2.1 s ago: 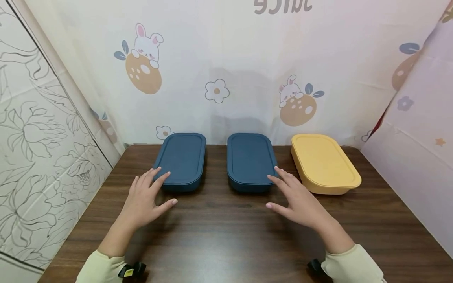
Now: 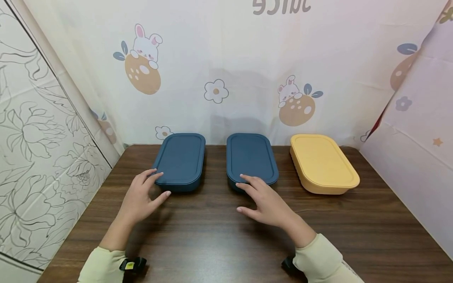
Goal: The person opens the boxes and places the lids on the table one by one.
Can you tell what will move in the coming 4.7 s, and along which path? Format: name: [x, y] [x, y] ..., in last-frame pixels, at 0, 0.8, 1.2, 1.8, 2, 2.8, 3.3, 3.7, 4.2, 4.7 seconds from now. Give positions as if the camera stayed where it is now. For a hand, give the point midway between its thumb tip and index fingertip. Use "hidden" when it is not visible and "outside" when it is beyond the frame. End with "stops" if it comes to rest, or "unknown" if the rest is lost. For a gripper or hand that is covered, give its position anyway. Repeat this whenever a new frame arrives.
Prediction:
left hand: [171, 184] [166, 182] [162, 180] [160, 178] [160, 177] [161, 171] [157, 166] [158, 168] stops
right hand: [244, 198] [227, 196] [221, 196] [210, 189] [208, 185] [207, 172] stops

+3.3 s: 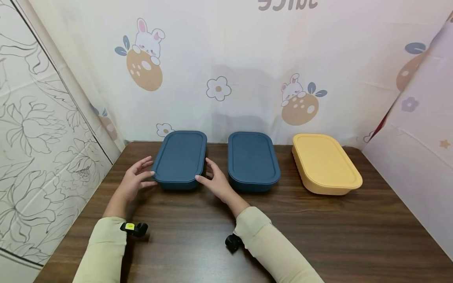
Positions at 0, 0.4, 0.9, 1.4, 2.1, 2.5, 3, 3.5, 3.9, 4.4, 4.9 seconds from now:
dark blue box lid: [180, 156] [180, 156] [180, 156] [181, 158] [182, 159] [183, 161] [184, 163] [186, 165] [187, 167] [188, 169] [189, 172]
dark blue box base: [181, 167] [181, 167] [181, 166] [181, 168] [182, 169] [184, 171] [185, 173] [187, 175] [188, 176] [189, 178] [190, 180]
left hand: [158, 164] [159, 165] [160, 165] [160, 167] [162, 169] [163, 171] [165, 173] [167, 176] [167, 177] [169, 180] [170, 183]
right hand: [207, 167] [206, 166] [205, 167] [206, 168] [208, 170] [209, 172] [211, 174] [214, 177] [215, 178] [216, 181] [219, 184]

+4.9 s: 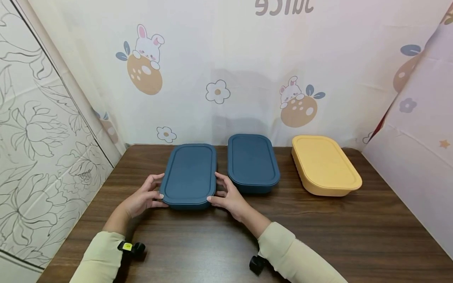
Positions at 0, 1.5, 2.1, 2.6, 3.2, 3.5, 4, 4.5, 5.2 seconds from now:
left hand: [170, 186] [173, 193] [174, 193] [172, 188] [177, 189] [177, 189] [179, 190] [189, 196] [186, 212]
right hand: [218, 185] [223, 193] [224, 193] [224, 196] [220, 199] stops

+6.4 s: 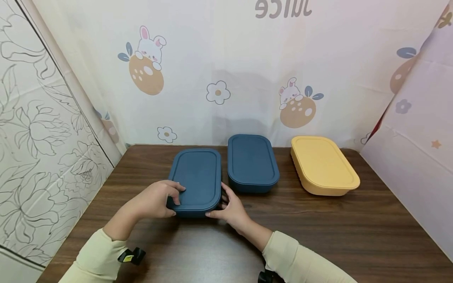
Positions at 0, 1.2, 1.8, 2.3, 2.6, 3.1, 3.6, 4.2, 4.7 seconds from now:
dark blue box lid: [195, 179] [192, 175] [191, 174] [191, 173] [190, 172] [189, 172] [188, 170] stops
left hand: [181, 212] [175, 205] [172, 203] [172, 203] [172, 203] [170, 203] [169, 203] stops

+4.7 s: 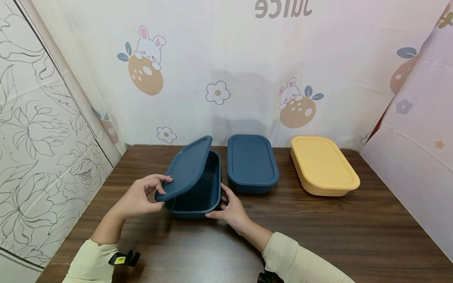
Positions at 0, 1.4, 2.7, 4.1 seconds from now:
dark blue box lid: [185, 168] [177, 161] [171, 161] [168, 160]
right hand: [220, 198] [220, 198] [221, 195] [225, 191]

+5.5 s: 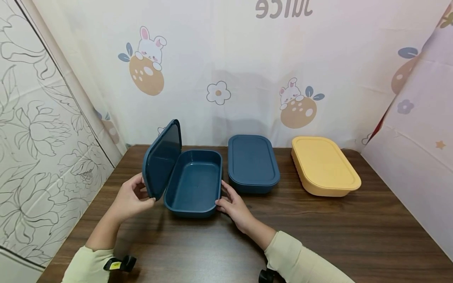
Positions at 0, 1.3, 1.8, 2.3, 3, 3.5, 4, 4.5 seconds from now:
dark blue box lid: [162, 160] [154, 158] [152, 158] [151, 158] [147, 159] [142, 160] [139, 160] [136, 162]
left hand: [159, 193] [152, 189] [150, 190] [149, 189] [148, 186] [145, 183] [142, 180] [137, 179]

